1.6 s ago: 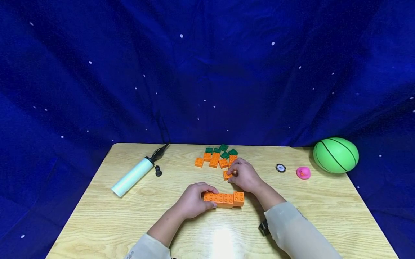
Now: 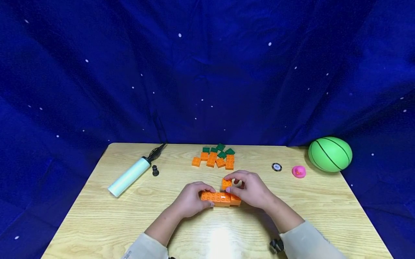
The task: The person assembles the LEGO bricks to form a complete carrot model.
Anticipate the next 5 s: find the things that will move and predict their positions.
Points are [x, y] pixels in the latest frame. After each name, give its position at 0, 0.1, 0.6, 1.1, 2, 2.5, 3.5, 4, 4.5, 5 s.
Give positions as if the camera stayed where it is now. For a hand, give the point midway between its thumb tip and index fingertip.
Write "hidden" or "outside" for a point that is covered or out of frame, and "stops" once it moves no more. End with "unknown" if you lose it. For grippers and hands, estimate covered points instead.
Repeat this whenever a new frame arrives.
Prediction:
orange square LEGO brick: [226, 184] [226, 185] [226, 191] [226, 193] stops
left hand: [218, 195] [218, 196] [218, 195] [217, 195] [218, 196] [217, 195] [218, 196] [215, 189] [206, 177] [203, 170]
right hand: [227, 181] [227, 183] [226, 188] [226, 191] [226, 193] [226, 193] [236, 195] stops

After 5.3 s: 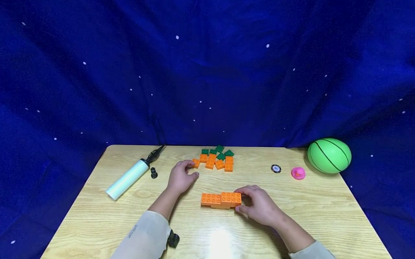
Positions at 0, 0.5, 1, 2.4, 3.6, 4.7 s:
orange square LEGO brick: [196, 163] [195, 163] [195, 163] [196, 172] [202, 179] [215, 196]
left hand: [200, 167] [199, 161] [199, 161] [201, 170] [206, 177] [218, 193]

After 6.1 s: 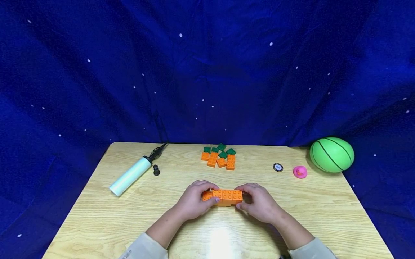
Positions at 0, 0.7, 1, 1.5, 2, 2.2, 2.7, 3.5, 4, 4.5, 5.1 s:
orange square LEGO brick: [211, 163] [211, 163] [211, 163] [211, 163] [211, 163] [211, 163] [211, 163] [213, 162] [212, 163] [210, 169] [208, 172]
left hand: [222, 191] [221, 191] [220, 189] [216, 180] [212, 171] [212, 169] [214, 164] [214, 166] [215, 164] [212, 170] [211, 173]

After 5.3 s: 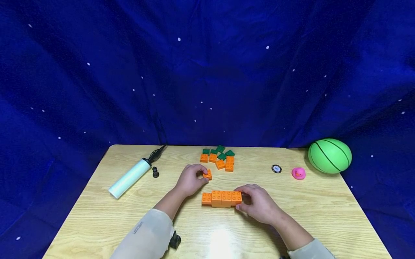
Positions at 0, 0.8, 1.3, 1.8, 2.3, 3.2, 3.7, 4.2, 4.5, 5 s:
orange square LEGO brick: [207, 174] [207, 177] [205, 180] [206, 185] [206, 190] [207, 195] stops
left hand: [211, 175] [210, 177] [210, 180] [211, 184] [210, 189] [211, 194] stops

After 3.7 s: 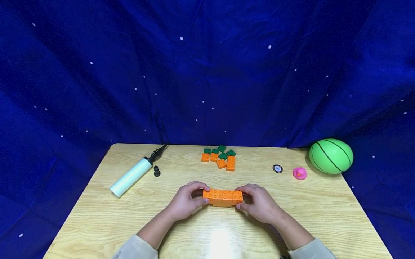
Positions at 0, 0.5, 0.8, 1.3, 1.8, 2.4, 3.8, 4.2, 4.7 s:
orange LEGO carrot assembly: [223, 199] [223, 199] [223, 199] [223, 199] [223, 199] [222, 197] [222, 191] stops
left hand: [212, 193] [212, 195] [212, 196] [213, 196] [212, 192] [206, 174] [206, 160] [207, 158] [208, 156]

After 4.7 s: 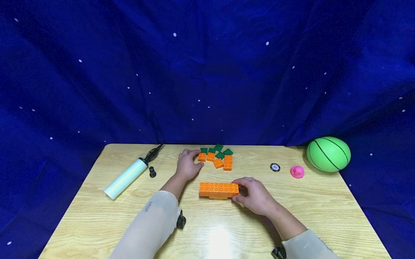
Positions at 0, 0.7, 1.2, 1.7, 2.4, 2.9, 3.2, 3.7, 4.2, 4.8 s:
orange square LEGO brick: [202, 157] [200, 160] [199, 163] [199, 165] [201, 170] [204, 177] [206, 181] [208, 185] stops
left hand: [205, 156] [204, 158] [203, 160] [203, 162] [205, 168] [208, 174] [211, 178] [212, 182] stops

